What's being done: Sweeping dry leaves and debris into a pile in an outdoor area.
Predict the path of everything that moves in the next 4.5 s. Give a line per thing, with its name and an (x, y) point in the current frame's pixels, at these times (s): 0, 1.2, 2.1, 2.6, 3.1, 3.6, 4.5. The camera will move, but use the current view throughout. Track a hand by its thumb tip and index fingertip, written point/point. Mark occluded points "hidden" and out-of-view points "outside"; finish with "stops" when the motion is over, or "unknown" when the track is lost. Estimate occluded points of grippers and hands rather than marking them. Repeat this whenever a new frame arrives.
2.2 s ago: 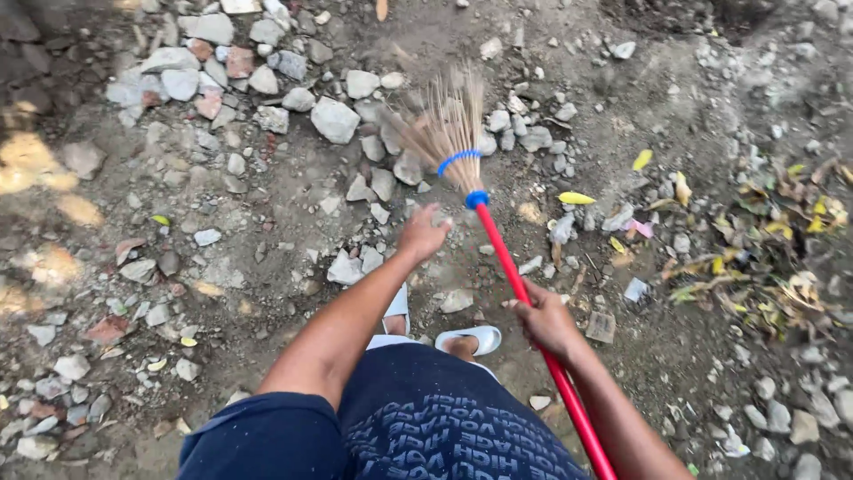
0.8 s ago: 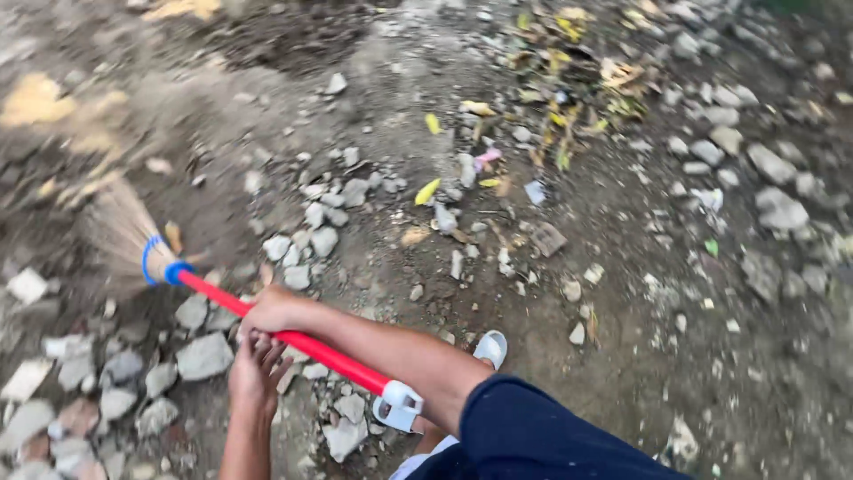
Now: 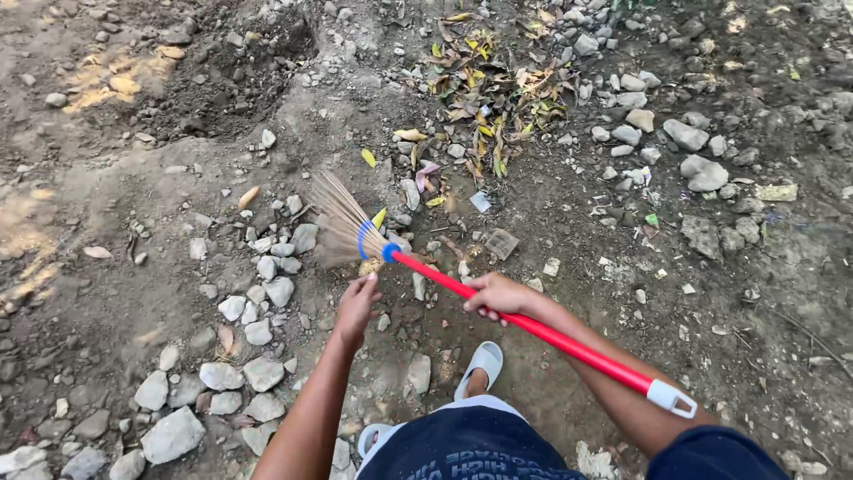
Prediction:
red-handled straw broom: (450, 284) (585, 207) (509, 154) (368, 186) (490, 76) (531, 89) (574, 27)
left hand: (373, 272)/(370, 278) (602, 207)/(568, 197) (524, 152)/(508, 157) (373, 174)/(364, 199) (514, 72)/(506, 93) (540, 82)/(533, 100) outside
right hand: (470, 307)/(463, 293) (622, 236)/(606, 216) (542, 173)/(531, 155) (390, 176)/(386, 177) (530, 88)/(517, 74) (553, 100)/(551, 97) (546, 53)/(547, 60)

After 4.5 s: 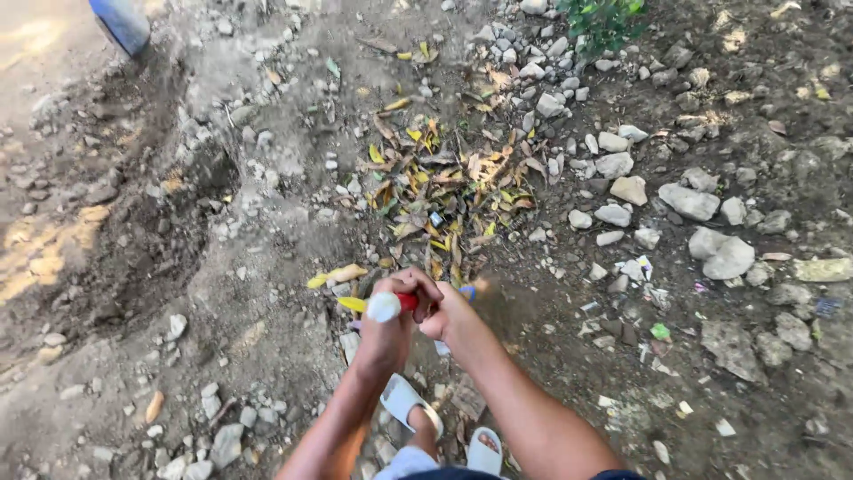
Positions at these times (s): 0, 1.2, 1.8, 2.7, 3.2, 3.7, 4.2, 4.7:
red-handled straw broom: (429, 299) (358, 176) (351, 226) (337, 224) (351, 148) (442, 184) (511, 85) (513, 78)
pile of dry leaves: (440, 180) (425, 105) (412, 106) (412, 106) (408, 98) (451, 80) (535, 24) (533, 30)
left hand: (417, 284)/(438, 297) (326, 207)/(343, 225) (259, 161)/(269, 203) (271, 178)/(276, 217) (276, 172)/(291, 211) (417, 169)/(430, 196) (487, 40)/(489, 82) (548, 96)/(543, 116)
right hand: (421, 288)/(428, 292) (347, 187)/(352, 186) (328, 243)/(327, 245) (317, 240)/(318, 241) (346, 150)/(341, 151) (431, 190)/(442, 195) (476, 110)/(482, 110) (486, 91)/(479, 94)

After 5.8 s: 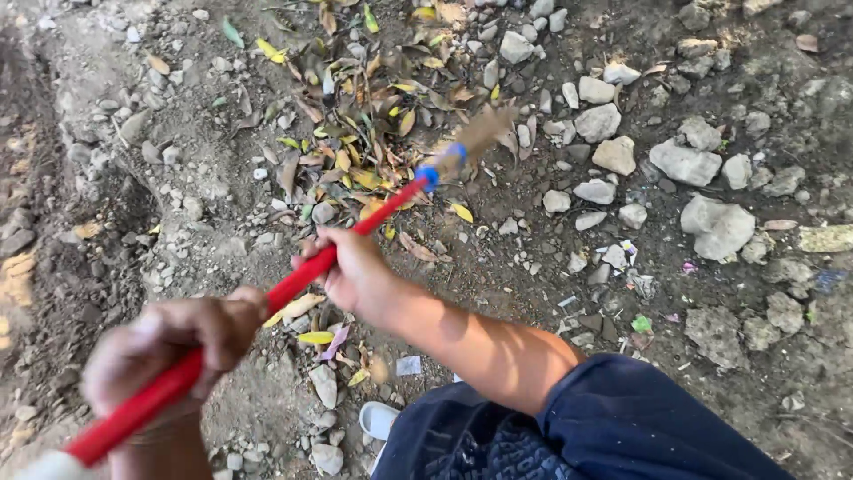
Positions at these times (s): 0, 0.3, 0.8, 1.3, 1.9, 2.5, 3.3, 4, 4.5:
red-handled straw broom: (343, 244) (339, 286) (327, 235) (384, 266) (416, 230) (320, 81) (333, 35) outside outside
pile of dry leaves: (357, 133) (357, 133) (357, 137) (340, 95) stops
left hand: (145, 309)/(215, 371) (279, 322)/(309, 352) (347, 355)/(349, 384) (282, 310)/(304, 353) (290, 268)/(330, 311) (261, 170)/(256, 187) (291, 118)/(278, 124) outside/(413, 34) outside
right hand: (321, 223)/(332, 238) (324, 279)/(334, 277) (307, 224)/(305, 217) (365, 253)/(370, 255) (395, 215)/(400, 217) (317, 87)/(326, 95) (338, 47)/(344, 50) (398, 26)/(400, 31) (473, 27)/(476, 25)

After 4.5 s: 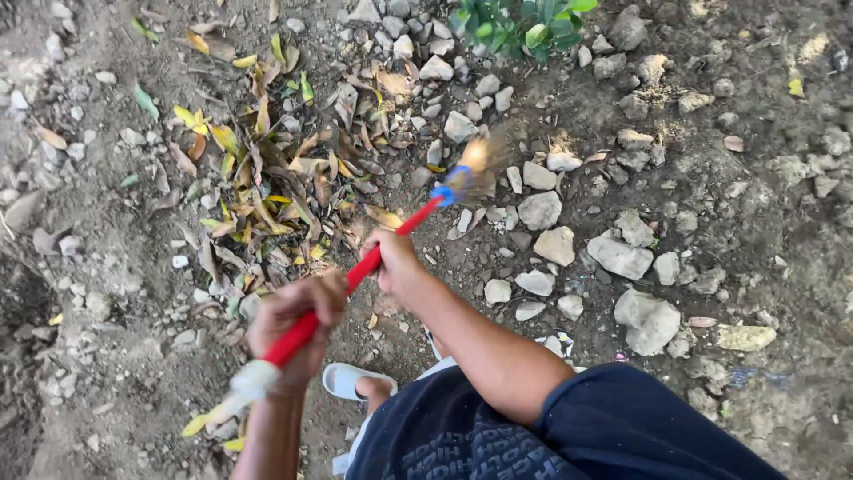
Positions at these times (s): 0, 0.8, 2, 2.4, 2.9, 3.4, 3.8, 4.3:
red-handled straw broom: (384, 248) (382, 266) (367, 419) (383, 332) (282, 58) (211, 158) (221, 353) outside
pile of dry leaves: (273, 180) (273, 180) (273, 180) (273, 180) (267, 142) (242, 122) stops
left hand: (290, 285)/(322, 322) (293, 294)/(328, 334) (308, 442)/(307, 431) (339, 401)/(342, 399) (314, 339)/(319, 341) (275, 323)/(279, 327) (219, 389)/(222, 393) outside
right hand: (373, 240)/(375, 240) (366, 256)/(373, 257) (363, 415)/(372, 412) (385, 341)/(387, 337) (278, 85)/(273, 60) (204, 174)/(207, 168) (234, 358)/(221, 350) outside

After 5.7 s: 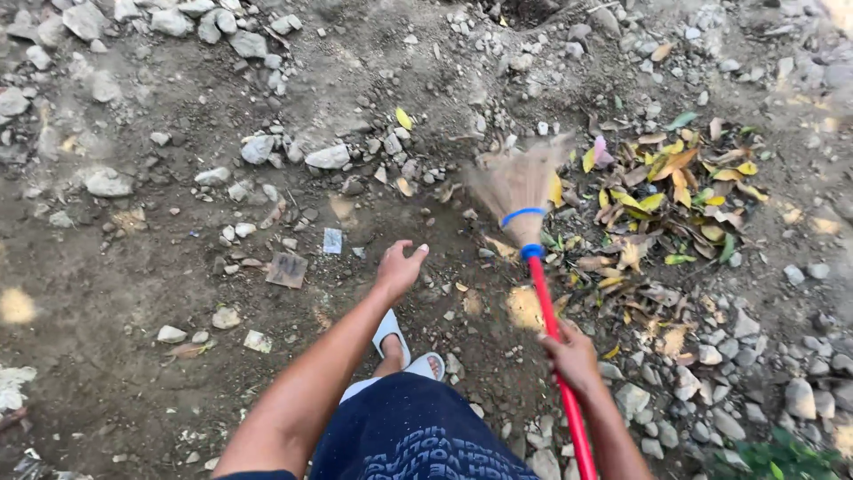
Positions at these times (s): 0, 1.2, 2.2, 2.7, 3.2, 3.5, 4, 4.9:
red-handled straw broom: (546, 309) (572, 324) (491, 301) (430, 255) (468, 234) (541, 246) (628, 282) (649, 276)
pile of dry leaves: (660, 207) (623, 212) (643, 194) (643, 194) (643, 194) (643, 194) (700, 164) (675, 144)
left hand: (426, 250)/(411, 247) (395, 277)/(384, 272) (326, 246)/(321, 242) (391, 232)/(388, 223) (400, 211)/(386, 208) (508, 210)/(492, 205) (526, 201)/(509, 195) (585, 233)/(611, 217)
right hand: (541, 338)/(552, 321) (559, 336)/(578, 322) (483, 307)/(498, 301) (419, 265)/(432, 248) (465, 240)/(475, 232) (531, 271)/(546, 255) (619, 289)/(627, 280) (656, 266)/(653, 272)

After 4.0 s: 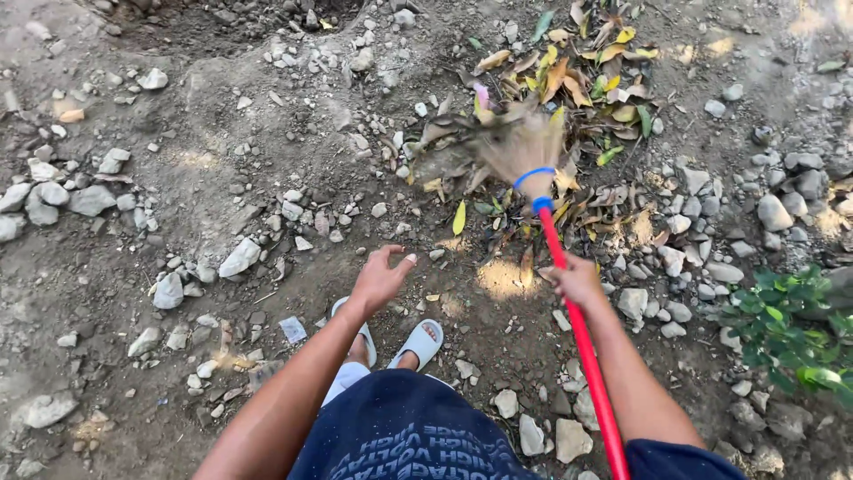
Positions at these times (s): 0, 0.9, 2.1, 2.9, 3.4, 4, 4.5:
red-handled straw broom: (557, 257) (568, 252) (684, 200) (763, 216) (691, 232) (642, 235) (769, 37)
pile of dry leaves: (560, 113) (525, 112) (736, 133) (802, 161) (770, 137) (779, 81) outside
left hand: (414, 260)/(401, 253) (462, 311)/(482, 269) (698, 278)/(653, 281) (779, 286)/(751, 284) (708, 333)/(699, 319) (686, 174)/(688, 185) (761, 79)/(790, 76)
right hand: (551, 270)/(556, 254) (567, 243)/(571, 243) (640, 171)/(641, 176) (700, 180)/(704, 184) (640, 205)/(642, 211) (608, 237)/(610, 242) (718, 45)/(722, 49)

